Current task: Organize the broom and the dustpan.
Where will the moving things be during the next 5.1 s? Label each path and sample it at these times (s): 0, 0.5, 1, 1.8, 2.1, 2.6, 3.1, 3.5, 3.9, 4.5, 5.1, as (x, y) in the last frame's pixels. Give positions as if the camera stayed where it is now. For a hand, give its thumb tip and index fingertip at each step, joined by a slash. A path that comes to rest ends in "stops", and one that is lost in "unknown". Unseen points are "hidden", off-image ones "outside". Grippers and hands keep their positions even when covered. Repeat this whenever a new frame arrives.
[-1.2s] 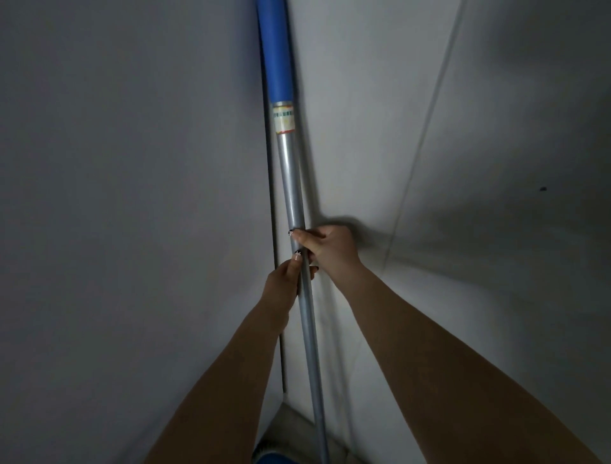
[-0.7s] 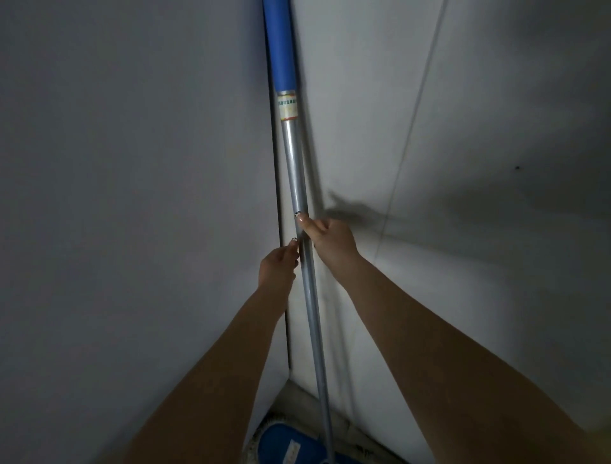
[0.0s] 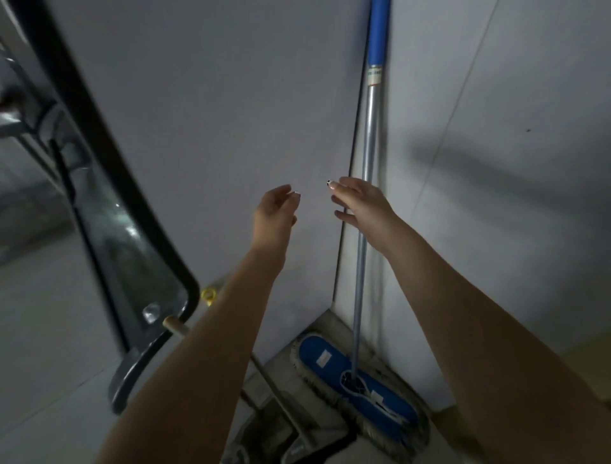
gray broom with yellow loop: (263, 373) (263, 373) (263, 373) (255, 364) (262, 367) (271, 381) (242, 392) (218, 387) (210, 377) (211, 371) (217, 371)
long-handled gray dustpan: (263, 426) (263, 426) (263, 426) (263, 426) (263, 426) (263, 426) (263, 426) (263, 426) (239, 400) (251, 426) (245, 414)
left hand: (295, 195)/(289, 188) (233, 322)/(227, 311) (227, 394)/(226, 385) (246, 367)/(243, 362) (248, 369)/(245, 362) (246, 385)/(242, 376) (178, 415)/(168, 406) (198, 389)/(182, 369) (225, 374)/(208, 344) (232, 373)/(215, 343) (235, 373)/(217, 351)
right hand: (327, 182)/(337, 180) (283, 293)/(291, 273) (241, 351)/(252, 331) (221, 328)/(229, 328) (229, 328)/(232, 327) (241, 337)/(239, 334) (213, 334)/(216, 333) (181, 350)/(196, 325) (169, 349)/(181, 328) (163, 355)/(183, 332) (183, 354)/(189, 336)

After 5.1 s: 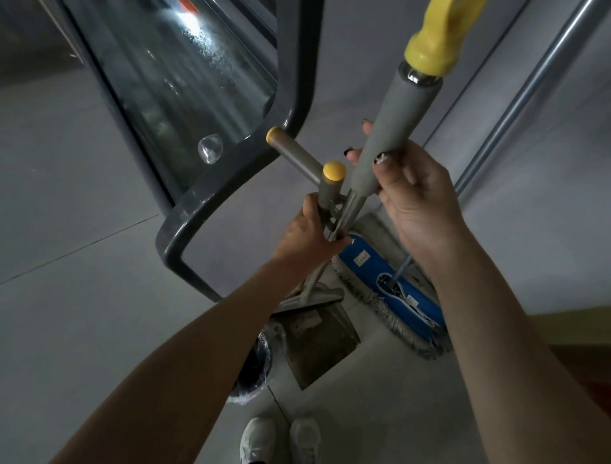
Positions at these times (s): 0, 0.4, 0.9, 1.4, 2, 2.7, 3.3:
long-handled gray dustpan: (305, 292) (306, 296) (302, 291) (303, 292) (306, 287) (307, 275) (307, 280)
left hand: (347, 236)/(322, 204) (345, 237)/(325, 205) (342, 236)/(321, 201) (344, 237)/(323, 203) (347, 240)/(328, 201) (343, 236)/(326, 202) (336, 244)/(321, 213)
right hand: (370, 155)/(361, 136) (362, 210)/(327, 152) (349, 214)/(308, 167) (353, 217)/(316, 169) (363, 214)/(327, 169) (350, 206)/(318, 159) (345, 213)/(327, 161)

